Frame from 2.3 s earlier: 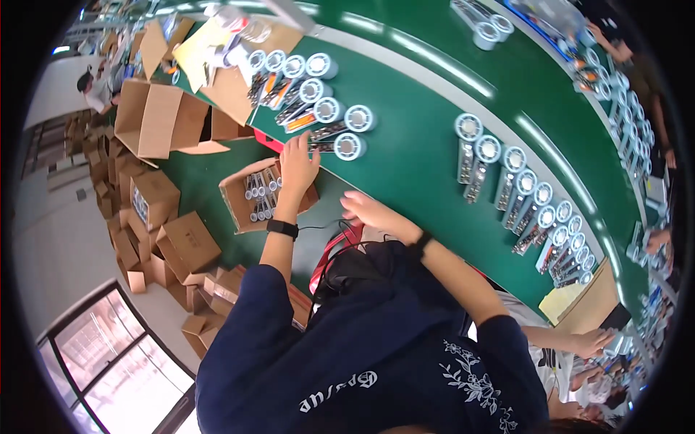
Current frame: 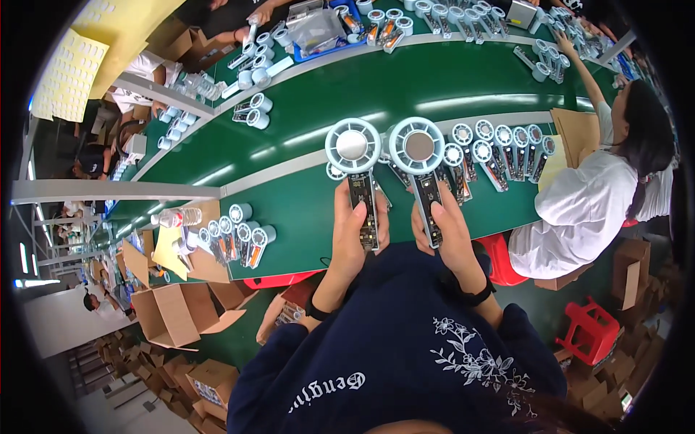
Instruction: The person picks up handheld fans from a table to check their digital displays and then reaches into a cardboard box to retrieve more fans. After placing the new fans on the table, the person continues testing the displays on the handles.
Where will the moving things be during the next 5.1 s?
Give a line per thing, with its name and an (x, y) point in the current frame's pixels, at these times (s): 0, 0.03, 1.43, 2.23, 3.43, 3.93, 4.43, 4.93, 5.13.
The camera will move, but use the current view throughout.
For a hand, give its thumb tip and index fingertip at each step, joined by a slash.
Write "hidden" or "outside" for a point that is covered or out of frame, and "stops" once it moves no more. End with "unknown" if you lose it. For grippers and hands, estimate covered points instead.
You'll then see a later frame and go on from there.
light blue handheld fan: (357, 174) (356, 175) (360, 181) (367, 188) (368, 194) (363, 197) (366, 198) (389, 187) (417, 177)
light blue handheld fan: (422, 174) (422, 175) hidden (425, 185) (427, 189) (429, 198) (433, 195) (462, 195) (484, 191)
left hand: (361, 202)/(365, 179) (360, 203)/(366, 183) (367, 209)/(368, 185) (367, 212)/(371, 185) (379, 226)/(375, 193) (372, 215)/(367, 195) (373, 216)/(370, 196) (403, 203)/(403, 185) (435, 189)/(435, 177)

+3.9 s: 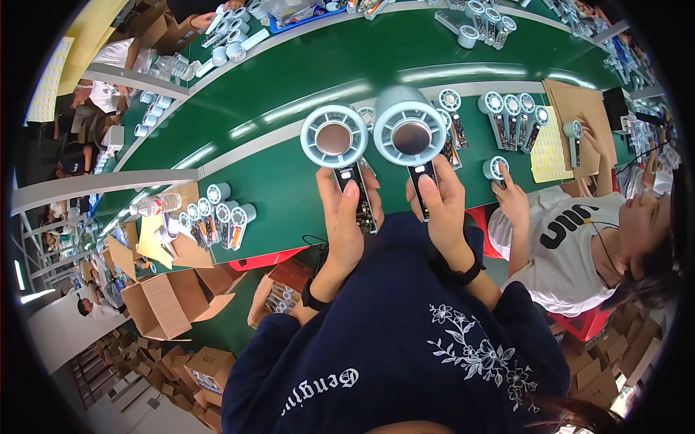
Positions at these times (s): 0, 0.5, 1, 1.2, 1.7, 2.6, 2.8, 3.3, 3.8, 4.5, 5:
light blue handheld fan: (344, 164) (347, 164) (371, 153) (400, 143) (452, 141) (455, 159) stops
light blue handheld fan: (418, 161) (423, 157) (449, 160) (470, 158) (486, 153) (491, 135) stops
light blue handheld fan: (458, 30) (458, 30) (458, 30) (458, 30) (458, 30) (458, 30) (458, 30) (384, 32) (367, 65) (365, 93) (341, 108)
light blue handheld fan: (505, 30) (505, 30) (505, 30) (505, 30) (505, 30) (505, 30) (505, 30) (505, 30) (420, 8) (443, 35) (448, 60)
left hand: (353, 182)/(347, 160) (355, 183)/(351, 161) (389, 168)/(388, 149) (425, 153)/(424, 140) (466, 138)/(465, 144) (366, 39)/(367, 22) (370, 33)/(380, 15) (359, 42)/(366, 34) (361, 68)/(357, 62) (378, 67)/(369, 59) (351, 125)/(359, 98)
right hand: (419, 176)/(411, 160) (428, 173)/(417, 156) (457, 176)/(447, 163) (477, 174)/(468, 163) (496, 158)/(485, 166) (512, 27)/(500, 23) (498, 33)/(489, 34) (446, 40)/(442, 47) (424, 39)/(422, 44) (458, 57)/(442, 58) (458, 129)/(437, 118)

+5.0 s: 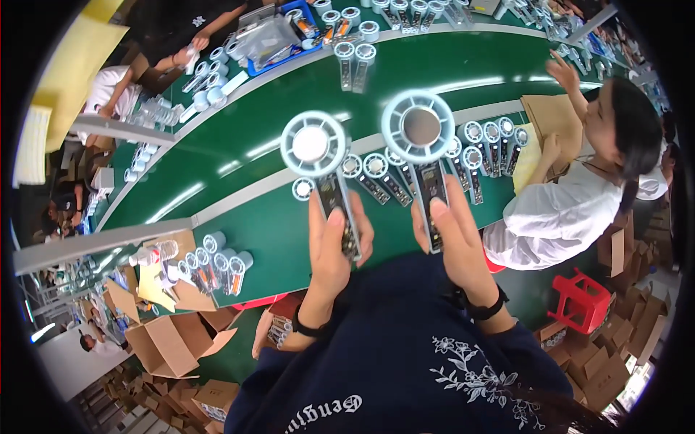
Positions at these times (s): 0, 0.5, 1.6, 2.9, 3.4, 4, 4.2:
light blue handheld fan: (325, 175) (328, 229) (345, 248) (358, 240) (358, 232) (361, 227) (371, 223)
light blue handheld fan: (425, 161) (404, 224) (417, 235) (427, 226) (432, 228) (432, 217) (436, 215)
left hand: (336, 208)/(341, 169) (346, 252)/(348, 212) (355, 260)/(356, 217) (354, 243)/(358, 209) (354, 236)/(360, 201) (365, 232)/(369, 213) (370, 232)/(376, 212)
right hand: (437, 200)/(417, 186) (419, 247)/(401, 230) (423, 255)/(401, 233) (432, 236)/(411, 225) (426, 235)/(424, 223) (434, 228)/(424, 208) (438, 226)/(425, 206)

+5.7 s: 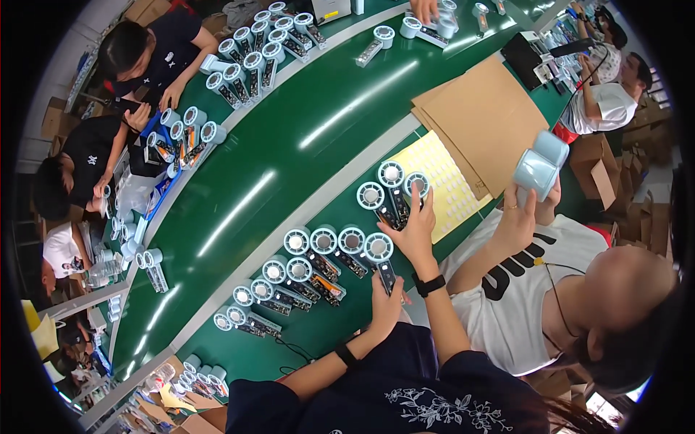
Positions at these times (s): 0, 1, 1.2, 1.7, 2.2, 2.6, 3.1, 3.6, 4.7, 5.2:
light blue handheld fan: (382, 259) (357, 252) stops
light blue handheld fan: (207, 382) (207, 382) (207, 382) (218, 369) (202, 387) (186, 402) (186, 406) (182, 395) (194, 357) (200, 331)
light blue handheld fan: (218, 381) (218, 381) (218, 381) (225, 370) (198, 389) (185, 407) (188, 399) (226, 327) hidden (464, 153)
light blue handheld fan: hidden hidden hidden hidden hidden hidden (213, 209) (213, 209) (213, 209) (308, 93)
left hand: (400, 278)/(392, 273) (320, 330)/(325, 316) (229, 375)/(224, 372) (232, 378)/(228, 375) (211, 394)/(214, 385) (199, 415)/(196, 397) (199, 419)/(198, 399) (195, 410)/(194, 386) (207, 373)/(210, 358) (211, 347)/(214, 330)
right hand: (388, 219)/(419, 185) (302, 287)/(297, 275) (249, 369)/(248, 370) (227, 376)/(231, 372) (210, 398)/(212, 386) (202, 425)/(199, 402) (205, 422)/(196, 396) (238, 357)/(237, 338) (373, 77)/(373, 81) (356, 96)/(365, 84)

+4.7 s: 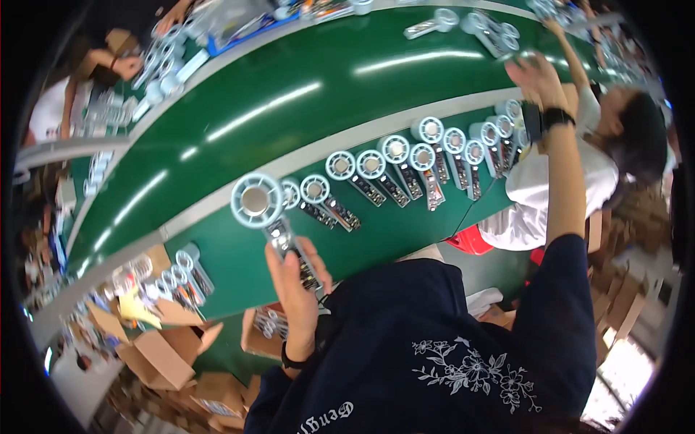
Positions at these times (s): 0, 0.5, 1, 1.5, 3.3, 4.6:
light blue handheld fan: (273, 222) (299, 185) (331, 172) (253, 239) (257, 265) (256, 268)
light blue handheld fan: (480, 31) (479, 25) (432, 42) (346, 167) (350, 199) (350, 200)
left hand: (285, 253)/(288, 230) (310, 209)/(308, 190) (345, 201)/(341, 179) (278, 278)/(280, 221) (286, 299)/(272, 249) (288, 303)/(272, 252)
right hand: (526, 50)/(520, 51) (484, 50)/(491, 46) (442, 71)/(437, 66) (377, 236)/(352, 197) (357, 277)/(334, 245) (350, 285)/(332, 248)

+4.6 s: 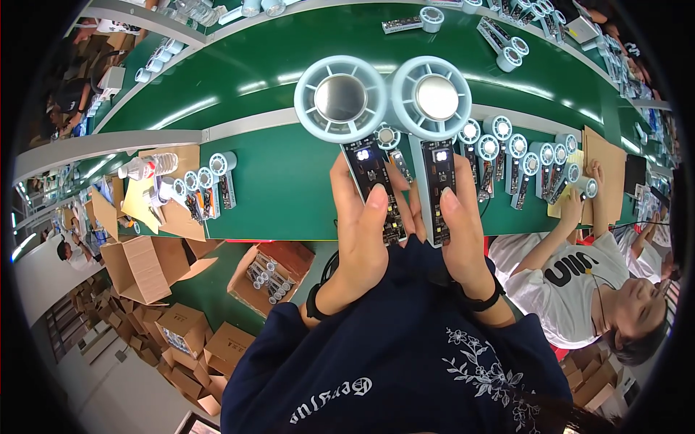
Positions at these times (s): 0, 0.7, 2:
light blue handheld fan: (355, 140) (357, 153) (350, 162)
light blue handheld fan: (434, 140) (434, 153) (420, 163)
left hand: (375, 187)/(366, 142) (358, 179)/(373, 149) (359, 183)/(366, 157)
right hand: (444, 190)/(424, 160) (439, 184)/(419, 165) (426, 184)/(408, 159)

